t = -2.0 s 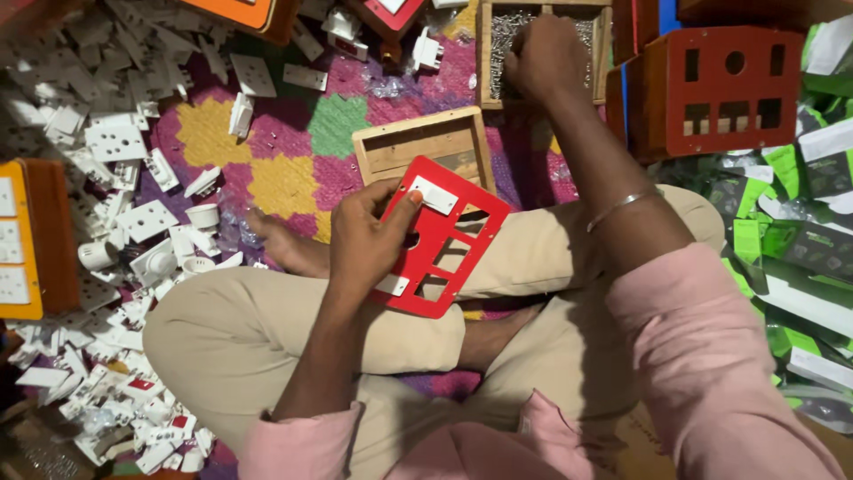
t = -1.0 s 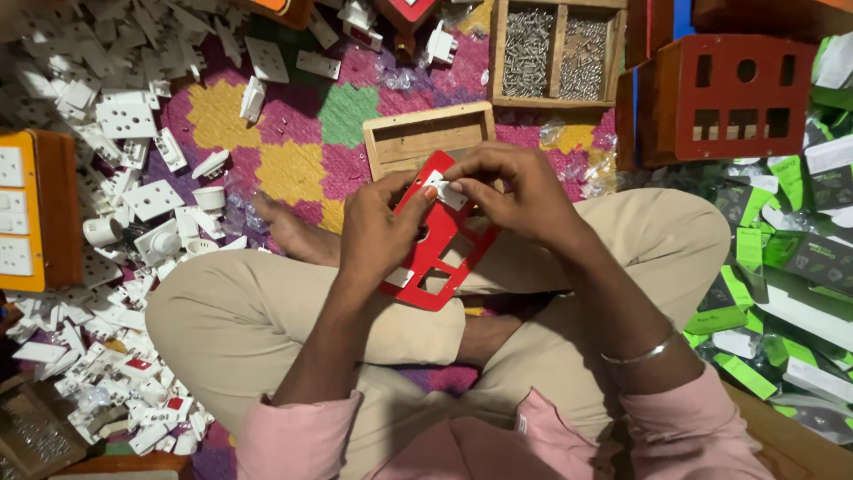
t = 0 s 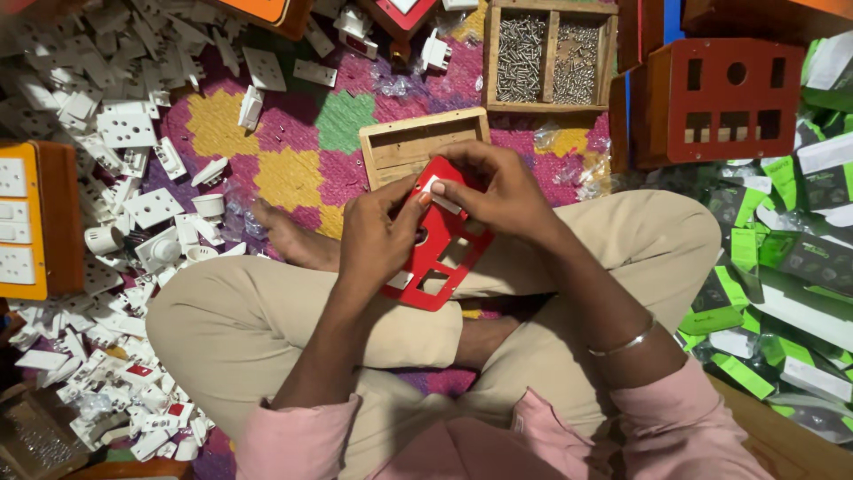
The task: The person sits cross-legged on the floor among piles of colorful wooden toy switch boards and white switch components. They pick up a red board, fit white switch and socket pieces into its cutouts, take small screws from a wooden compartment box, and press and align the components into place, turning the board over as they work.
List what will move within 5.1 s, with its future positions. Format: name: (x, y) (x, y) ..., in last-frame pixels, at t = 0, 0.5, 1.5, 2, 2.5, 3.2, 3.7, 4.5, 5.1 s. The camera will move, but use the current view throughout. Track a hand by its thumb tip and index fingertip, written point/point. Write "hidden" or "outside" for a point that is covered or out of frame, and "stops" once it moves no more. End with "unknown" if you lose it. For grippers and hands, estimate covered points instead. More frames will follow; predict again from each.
red switch board plate with two white switches: (435, 233) (438, 238) (431, 233) (401, 172) (411, 139) (412, 85) (397, 94) (379, 82) (379, 83)
left hand: (425, 194)/(430, 175) (423, 195)/(421, 176) (410, 176)/(409, 160) (461, 208)/(426, 153) (467, 209)/(425, 155) (419, 173)/(390, 135) (362, 169)/(336, 141) (340, 170)/(316, 141) (342, 171)/(318, 144)
right hand: (441, 193)/(437, 163) (476, 147)/(477, 129) (472, 181)/(461, 185) (470, 197)/(464, 173) (446, 206)/(457, 176) (420, 208)/(425, 173) (478, 178)/(496, 139) (567, 47)/(569, 37) (562, 50)/(566, 39)

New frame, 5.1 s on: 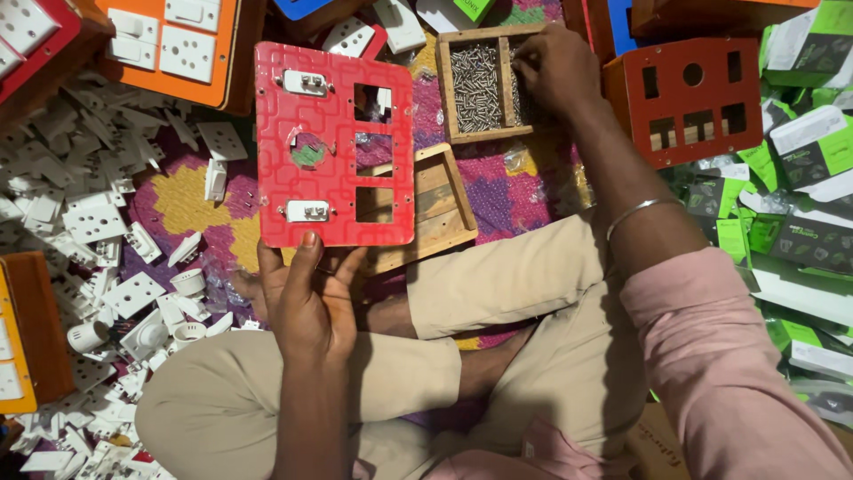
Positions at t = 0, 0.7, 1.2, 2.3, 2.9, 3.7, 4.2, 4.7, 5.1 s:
red switch board plate with two white switches: (335, 145) (337, 146) (341, 147) (329, 145) (285, 144) (412, 165) (409, 158) (415, 159) (416, 160)
left hand: (311, 239)/(283, 216) (313, 241)/(284, 214) (316, 241)/(285, 213) (306, 241)/(276, 212) (273, 243)/(236, 212) (382, 239)/(361, 208) stops
right hand: (520, 65)/(521, 54) (522, 69)/(530, 60) (527, 58)/(530, 57) (521, 62)/(536, 58) (416, 199)/(423, 191) (419, 230)/(413, 200) (412, 231)/(411, 217) stops

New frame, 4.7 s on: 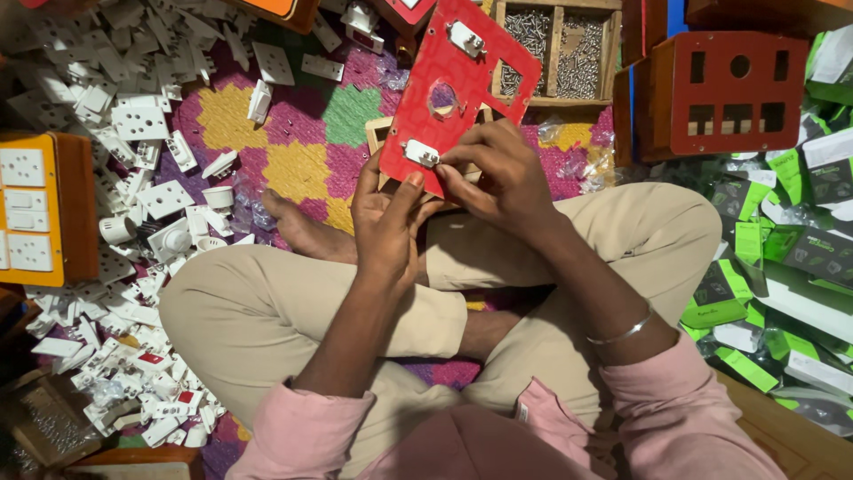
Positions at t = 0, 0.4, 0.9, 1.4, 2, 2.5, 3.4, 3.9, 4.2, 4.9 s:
red switch board plate with two white switches: (460, 100) (461, 101) (462, 100) (456, 100) (456, 103) (458, 104) (458, 91) (450, 88) (338, 61) (430, 124)
left hand: (416, 175)/(398, 145) (417, 175)/(402, 145) (419, 176)/(400, 146) (414, 166)/(399, 136) (412, 170)/(398, 139) (412, 170)/(396, 141) (408, 174)/(388, 138) (397, 171)/(379, 137) (319, 154)/(284, 122) (344, 156)/(345, 129)
right hand: (444, 173)/(449, 159) (448, 169)/(449, 154) (447, 170)/(451, 157) (448, 160)/(450, 147) (442, 174)/(446, 159) (445, 166)/(448, 152) (438, 187)/(449, 161) (457, 168)/(469, 151) (479, 126)/(479, 121) (439, 159)/(436, 138)

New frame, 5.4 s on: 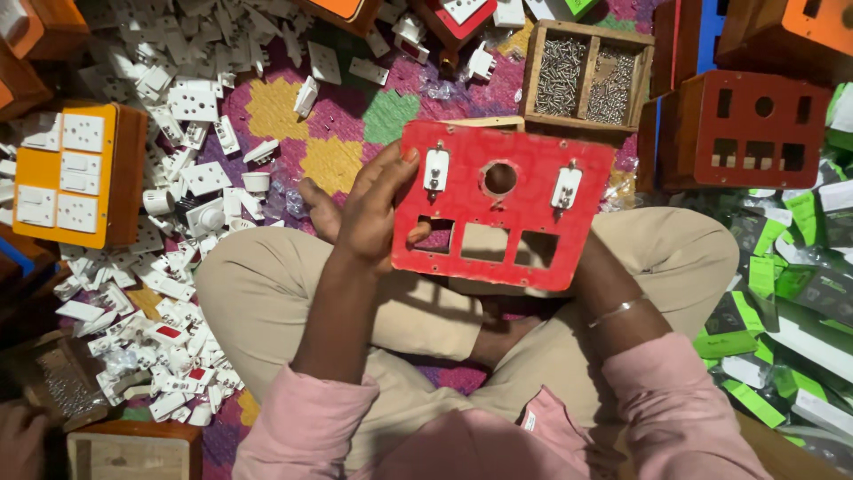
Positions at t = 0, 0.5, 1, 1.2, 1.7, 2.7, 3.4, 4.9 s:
red switch board plate with two white switches: (501, 205) (489, 231) (487, 235) (486, 237) (484, 236) (485, 236) (486, 234) (481, 176)
left hand: (407, 156)/(430, 139) (452, 182)/(470, 176) (458, 186)/(474, 189) (457, 184)/(477, 184) (457, 186)/(476, 180) (456, 182)/(475, 180) (458, 176)/(475, 168) (472, 145)/(482, 145)
right hand: (493, 172)/(493, 161) (543, 156)/(542, 140) (492, 195)/(487, 180) (492, 196)/(486, 181) (493, 196)/(484, 179) (484, 200)/(485, 181) (487, 200)/(486, 163) (487, 148)/(491, 128)

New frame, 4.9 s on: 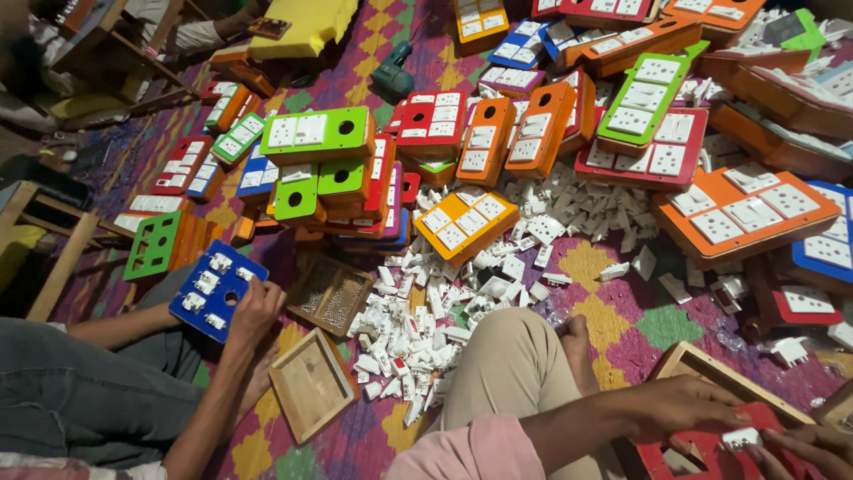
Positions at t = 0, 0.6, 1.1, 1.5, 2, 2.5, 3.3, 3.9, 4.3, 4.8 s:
red switch board plate with two white switches: (726, 451) (723, 452) (765, 398) (839, 429) (845, 375) (799, 416) (813, 389) (787, 394) (783, 390) (767, 346)
left hand: (743, 418)/(750, 426) (746, 417)/(752, 418) (729, 330)/(735, 325) outside (717, 368)/(738, 346) (691, 361)/(711, 347) (707, 366)/(717, 350) (663, 337)/(689, 332) (718, 380)/(730, 373) (718, 365)/(723, 364)
right hand: (748, 433)/(767, 421) (750, 442)/(770, 426) outside outside outside outside outside/(832, 473) outside outside (632, 362)/(639, 348)

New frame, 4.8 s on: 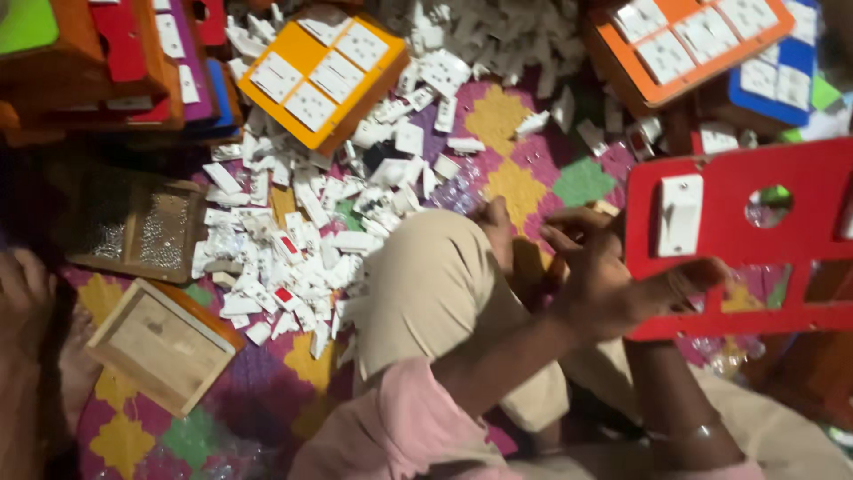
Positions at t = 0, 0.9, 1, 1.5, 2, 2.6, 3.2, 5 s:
red switch board plate with two white switches: (753, 240) (626, 114) (636, 134) (709, 246) (727, 293) (724, 292) (728, 297) (606, 259)
white five-pin socket: hidden hidden (715, 242) (743, 376) (688, 359) (680, 341) (659, 337) (577, 301)
left hand: (703, 274)/(682, 252) (486, 171)/(554, 162) (501, 179)/(572, 170) (590, 253)/(651, 246) (632, 265)/(650, 272) (647, 277)/(665, 260) (671, 328)/(668, 283) (583, 291)/(579, 238)
right hand: (547, 227)/(551, 208) (617, 206)/(626, 174) (679, 259)/(704, 225) (684, 375)/(804, 362) (692, 381)/(715, 334) (659, 375)/(703, 334) (682, 384)/(726, 356) (851, 156)/outside

